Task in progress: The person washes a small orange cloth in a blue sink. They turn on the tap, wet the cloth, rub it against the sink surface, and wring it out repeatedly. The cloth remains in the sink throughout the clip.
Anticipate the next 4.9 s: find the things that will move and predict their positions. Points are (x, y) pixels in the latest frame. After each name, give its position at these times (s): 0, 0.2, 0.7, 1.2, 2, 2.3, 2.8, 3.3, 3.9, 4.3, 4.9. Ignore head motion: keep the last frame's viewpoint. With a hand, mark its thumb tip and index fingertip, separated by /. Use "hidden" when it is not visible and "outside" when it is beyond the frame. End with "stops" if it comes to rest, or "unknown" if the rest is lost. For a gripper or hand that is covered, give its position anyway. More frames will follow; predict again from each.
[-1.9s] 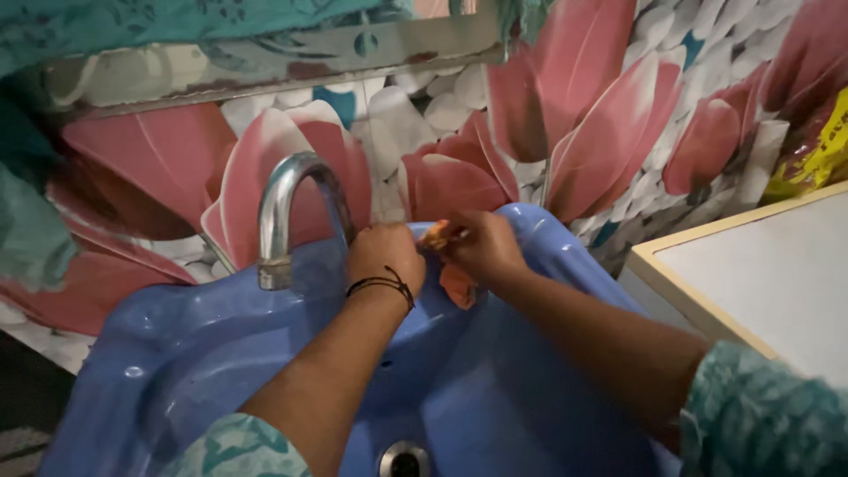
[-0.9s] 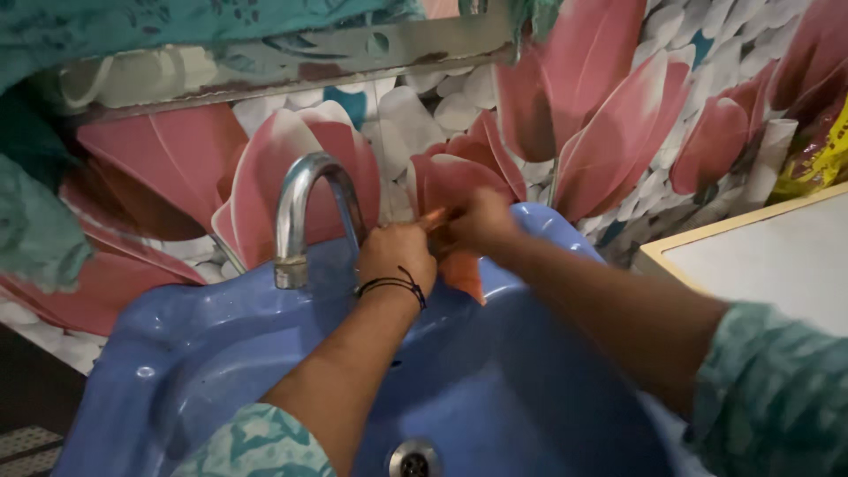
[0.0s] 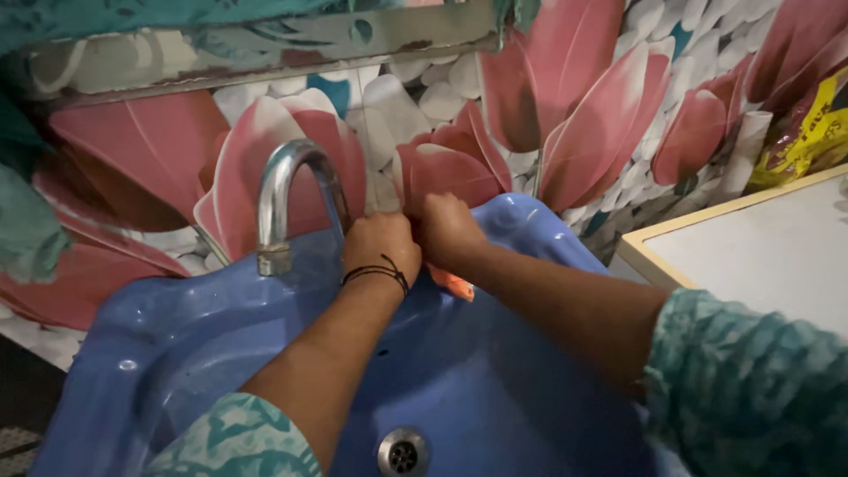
small orange cloth: (449, 277) (449, 270) (462, 260) (461, 274) (446, 272) (445, 268) (460, 246) (471, 247) (461, 246) (456, 240) (456, 233)
left hand: (405, 241)/(402, 235) (408, 233)/(404, 236) (400, 237)/(396, 233) (401, 241)/(399, 237) (398, 235)/(398, 235) (401, 234)/(402, 233) (406, 240)/(402, 238) (408, 241)/(407, 237) (412, 244)/(405, 236) (408, 213)/(408, 206) (407, 239)/(404, 228)
right hand: (412, 229)/(411, 223) (420, 233)/(417, 230) (460, 237)/(465, 229) (450, 243)/(462, 238) (414, 223)/(420, 216) (421, 223)/(425, 222) (455, 217)/(462, 209) (472, 215)/(479, 219) (454, 207)/(461, 203) (441, 206)/(444, 192) (459, 212)/(465, 204)

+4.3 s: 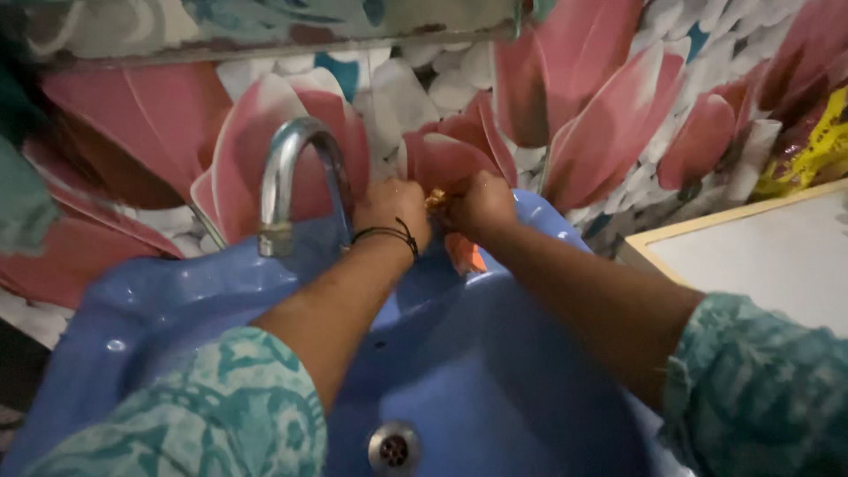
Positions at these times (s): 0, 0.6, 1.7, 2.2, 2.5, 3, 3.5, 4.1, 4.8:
small orange cloth: (458, 242) (459, 235) (452, 268) (458, 281) (440, 267) (455, 280) (438, 302) (500, 270) (481, 258)
left hand: (412, 213)/(412, 206) (411, 239)/(408, 228) (418, 280)/(405, 221) (407, 261)/(405, 230) (411, 260)/(410, 229) (407, 256)/(403, 226) (412, 259)/(410, 231) (429, 253)/(440, 226) (460, 238)/(466, 237)
right hand: (445, 207)/(448, 193) (463, 213)/(469, 205) (451, 270)/(448, 265) (458, 293)/(447, 293) (446, 277)/(439, 278) (470, 280)/(458, 283) (425, 305)/(429, 303) (490, 248)/(474, 257) (530, 210)/(498, 214)

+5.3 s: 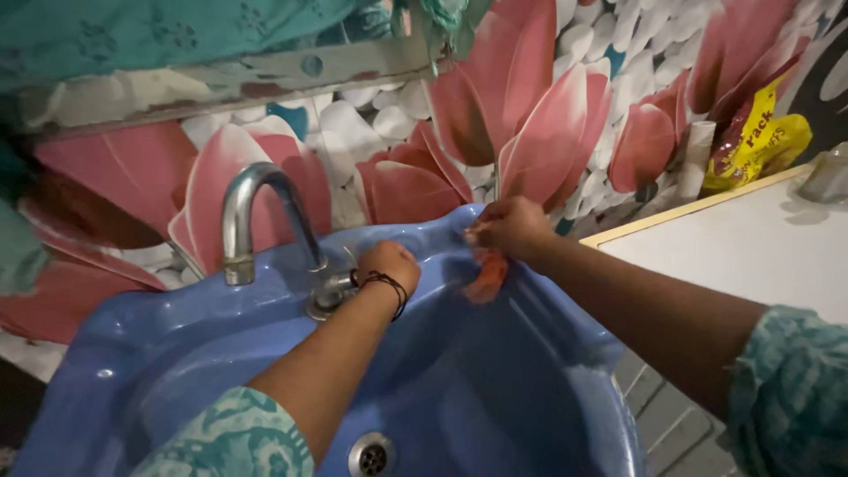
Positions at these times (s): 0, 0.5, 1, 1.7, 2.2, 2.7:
small orange cloth: (486, 268) (479, 295) (473, 293) (465, 286) (463, 292) (448, 276)
left hand: (412, 263)/(406, 261) (441, 288)/(414, 269) (440, 289)/(412, 261) (423, 286)/(407, 268) (415, 283)/(408, 270) (440, 266)/(435, 260)
right hand: (474, 236)/(478, 233) (463, 276)/(462, 275) (465, 276)/(455, 272) (448, 250)/(458, 243) (444, 252)/(458, 246) (468, 248)/(449, 238)

